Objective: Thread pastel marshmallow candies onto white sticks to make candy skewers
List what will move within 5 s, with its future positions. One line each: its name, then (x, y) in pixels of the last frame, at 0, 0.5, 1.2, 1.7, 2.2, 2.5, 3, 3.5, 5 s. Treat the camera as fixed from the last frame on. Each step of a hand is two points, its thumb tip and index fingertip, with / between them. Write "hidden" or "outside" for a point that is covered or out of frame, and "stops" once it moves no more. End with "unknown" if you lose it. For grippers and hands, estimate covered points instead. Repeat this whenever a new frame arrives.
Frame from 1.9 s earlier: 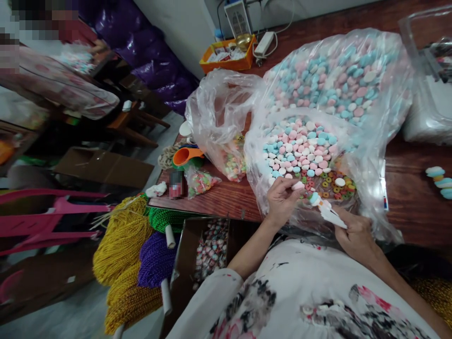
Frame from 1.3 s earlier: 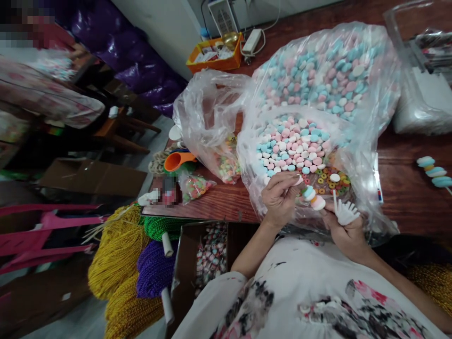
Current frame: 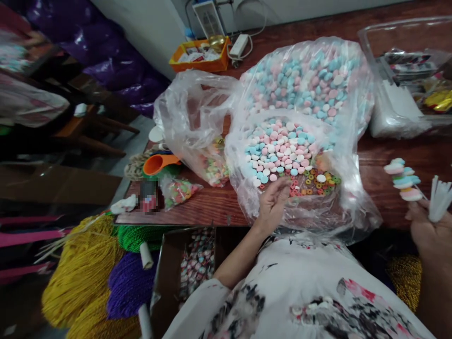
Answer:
bundle of white sticks: (439, 200) (386, 211) (333, 198) (316, 211) (323, 212) (322, 213) (316, 216) (329, 213) (354, 191)
pink and blue candy skewer: (405, 184) (395, 186) stops
white skewer stick: hidden hidden (315, 189) (293, 193) (301, 197) (299, 197) (299, 201) (305, 202) (329, 188)
blue and white marshmallow: hidden hidden hidden (276, 188) (287, 188) (285, 185) (288, 188) (294, 186) (330, 188)
left hand: (289, 192)/(291, 179) (271, 195)/(275, 193) (267, 183)/(268, 181) (282, 191)/(277, 178) (292, 195)/(286, 185) (289, 192)/(283, 177) (291, 193)/(289, 187) (298, 194)/(297, 187) (297, 189)/(297, 186)
right hand: (405, 204)/(404, 201) (350, 207)/(340, 186) (313, 200)/(316, 210) (315, 213)/(302, 206) (324, 215)/(307, 202) (324, 216)/(307, 202) (319, 217)/(303, 203) (309, 215)/(303, 202) (334, 201)/(331, 200)

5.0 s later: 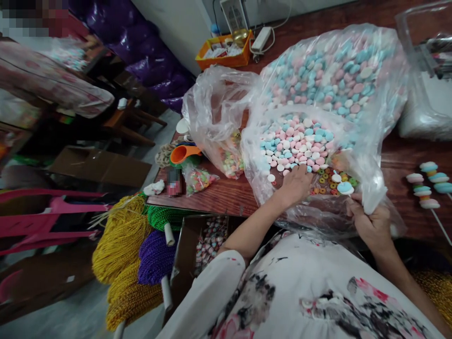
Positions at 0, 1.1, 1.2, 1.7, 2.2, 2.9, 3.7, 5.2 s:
bundle of white sticks: (373, 193) (376, 202) (366, 204) (375, 200) (352, 207) (350, 211) (353, 208) (374, 209)
white skewer stick: (345, 188) (350, 193) (346, 195) (350, 192) (334, 196) (331, 200) (333, 198) (343, 196)
blue and white marshmallow: (345, 188) (351, 193) (347, 196) (351, 193) (339, 198) (336, 203) (335, 199) (348, 201)
orange candy ring: hidden hidden hidden hidden (319, 184) (315, 189) (323, 186) (343, 196)
left hand: (310, 187)/(310, 183) (316, 186)/(319, 185) (318, 190)/(317, 191) (321, 183)/(321, 183) (322, 184)/(323, 176) (318, 193)/(319, 194) (326, 190)/(322, 175) (292, 185)/(298, 184)
right hand: (348, 202)/(346, 200) (354, 207)/(351, 211) (351, 208)/(349, 208) (355, 206)/(352, 206) (350, 211)/(346, 213) (350, 216)/(340, 214) (340, 211)/(335, 213) (348, 212)/(350, 219)

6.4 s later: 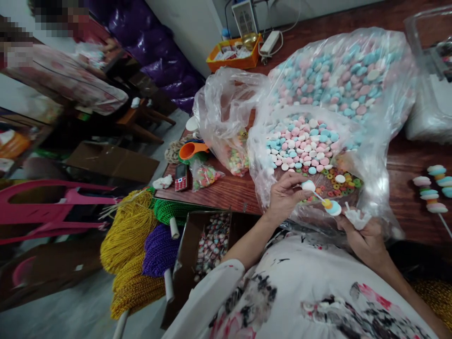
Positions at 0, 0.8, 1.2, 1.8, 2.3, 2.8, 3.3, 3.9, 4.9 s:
bundle of white sticks: (357, 218) (356, 211) (359, 210) (356, 209) (404, 195) (378, 198) (393, 205) (393, 203) (372, 211)
white skewer stick: (326, 203) (327, 203) (323, 199) (323, 201) (365, 190) (355, 194) (365, 195) (363, 195) (340, 199)
blue and white marshmallow: (333, 208) (330, 206) (326, 203) (323, 201) (365, 191) (357, 197) (366, 199) (364, 198) (344, 203)
orange candy ring: (327, 203) (325, 201) (320, 197) (344, 191) (363, 186) (354, 192) (364, 194) (361, 192) (340, 199)
blue and white marshmallow: (308, 186) (317, 186) (313, 183) (318, 189) (361, 180) (350, 186) (361, 186) (359, 186) (336, 193)
left hand: (313, 197)/(307, 180) (318, 193)/(319, 189) (314, 188)/(314, 184) (318, 198)/(325, 185) (328, 188)/(333, 190) (320, 183)/(323, 179) (339, 191)/(337, 192) (343, 199)/(343, 200) (328, 184)/(325, 178)
right hand: (341, 220)/(338, 227) (337, 215)/(337, 227) (330, 211)/(328, 221) (327, 209)/(324, 215) (366, 198)/(362, 198) (360, 207)/(356, 215) (367, 209)/(361, 210) (365, 208)/(361, 212) (348, 212)/(345, 220)

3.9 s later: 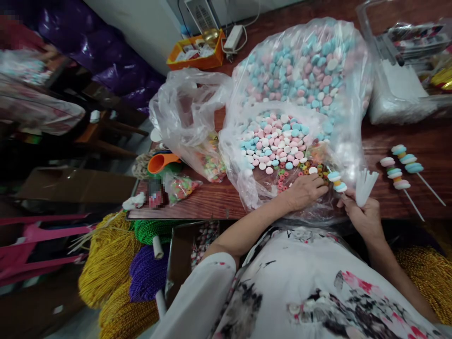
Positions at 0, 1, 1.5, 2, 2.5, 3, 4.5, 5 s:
bundle of white sticks: (364, 187) (345, 199) (338, 206) (334, 207) (331, 199) (332, 200) (349, 196) (345, 198)
white skewer stick: (338, 184) (316, 192) (314, 194) (314, 196) (308, 191) (305, 193) (321, 192) (318, 194)
blue and white marshmallow: (340, 186) (320, 195) (317, 197) (318, 198) (311, 195) (309, 197) (324, 196) (320, 197)
orange candy ring: (337, 182) (316, 192) (313, 194) (313, 195) (307, 192) (305, 193) (321, 192) (317, 193)
blue and white marshmallow: (334, 176) (312, 186) (308, 188) (308, 191) (303, 186) (300, 188) (318, 188) (313, 188)
yellow candy ring: hidden (297, 176) (293, 178) (297, 187) (290, 176) (295, 182) (313, 183) (308, 184)
left hand: (321, 191)/(322, 191) (298, 181)/(297, 174) (297, 185)/(292, 180) (299, 189)/(299, 187) (292, 180)/(288, 176) (289, 183)/(284, 168) (267, 170)/(267, 170) (270, 172)/(268, 165)
right hand: (341, 196)/(339, 201) (324, 204)/(323, 212) (324, 208)/(319, 211) (327, 210)/(318, 209) (313, 203)/(314, 214) (312, 205)/(311, 213) (325, 203)/(324, 207) (323, 204)/(321, 208)

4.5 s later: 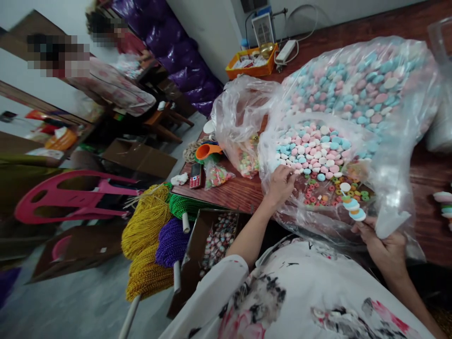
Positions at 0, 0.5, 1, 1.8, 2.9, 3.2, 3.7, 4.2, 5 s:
bundle of white sticks: (389, 221) (384, 222) (364, 221) (363, 218) (368, 226) (369, 217) (372, 223) outside (446, 207)
white skewer stick: (355, 210) (350, 210) (344, 206) (343, 206) (338, 208) (336, 204) (346, 206) (428, 207) (424, 203)
blue and white marshmallow: (357, 215) (353, 214) (346, 210) (347, 211) (341, 213) (337, 210) (348, 210) (432, 212) hidden
orange candy ring: (355, 210) (350, 210) (343, 206) (343, 206) (337, 208) (335, 205) (344, 205) (429, 206) hidden
blue and white marshmallow: (351, 204) (346, 204) (339, 202) (339, 202) (334, 202) (334, 198) (343, 199) (425, 200) (427, 193)
yellow candy ring: (346, 199) (341, 198) (333, 197) (334, 196) (330, 196) (331, 193) (339, 193) (422, 194) hidden
pink marshmallow: (295, 172) (300, 173) (322, 188) (325, 184) (328, 186) (332, 183) (340, 186) (421, 188) (432, 183)
left hand: (298, 174)/(298, 175) (302, 177)/(301, 170) (328, 194)/(325, 185) (326, 190)/(324, 182) (329, 192)/(332, 186) (328, 192)/(337, 185) (337, 187)/(344, 181) (312, 178)/(314, 170) (320, 179)/(320, 179)
right hand: (358, 222)/(354, 226) (355, 222)/(351, 227) (353, 221)/(346, 227) (353, 222)/(346, 227) (344, 224)/(341, 232) (342, 217)/(337, 228) (349, 219)/(346, 228) (439, 223)/(435, 223) (410, 209)/(410, 199)

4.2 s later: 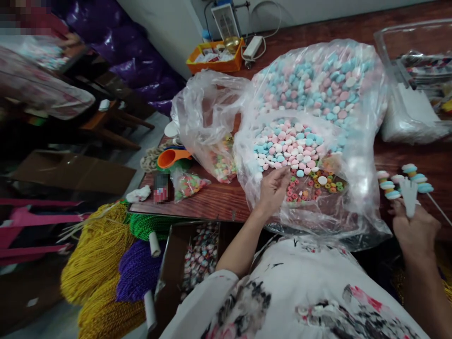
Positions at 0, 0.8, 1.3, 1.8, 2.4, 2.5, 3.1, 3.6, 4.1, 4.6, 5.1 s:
bundle of white sticks: (409, 196) (402, 189) (403, 194) (407, 227) (357, 203) (353, 203) (337, 204) (338, 206) (336, 205) (341, 198) (349, 204)
pink marshmallow: (383, 175) (390, 170) stops
white skewer stick: hidden hidden hidden hidden (327, 192) (323, 192) (315, 197) (315, 200) (313, 200) (319, 200) (328, 202)
blue and white marshmallow: hidden hidden hidden (318, 187) (305, 187) (304, 186) (303, 183) (302, 181) (305, 181) (312, 185) (325, 187)
left hand: (292, 177)/(294, 169) (300, 177)/(300, 177) (322, 188)/(328, 187) (326, 192)/(320, 183) (311, 192)/(308, 183) (312, 191)/(307, 183) (305, 189)/(306, 180) (303, 187)/(302, 176) (298, 193)/(309, 184) (308, 198)/(318, 188) (320, 197)/(326, 184)
right hand: (399, 204)/(395, 204) (377, 194)/(376, 186) (378, 195)/(375, 191) (364, 218)/(362, 214) (332, 210)/(330, 216) (332, 212)/(329, 214) (328, 215)/(327, 219) (326, 216)/(320, 210) (320, 214)/(314, 211) (323, 206)/(317, 204) (330, 210)/(325, 208)

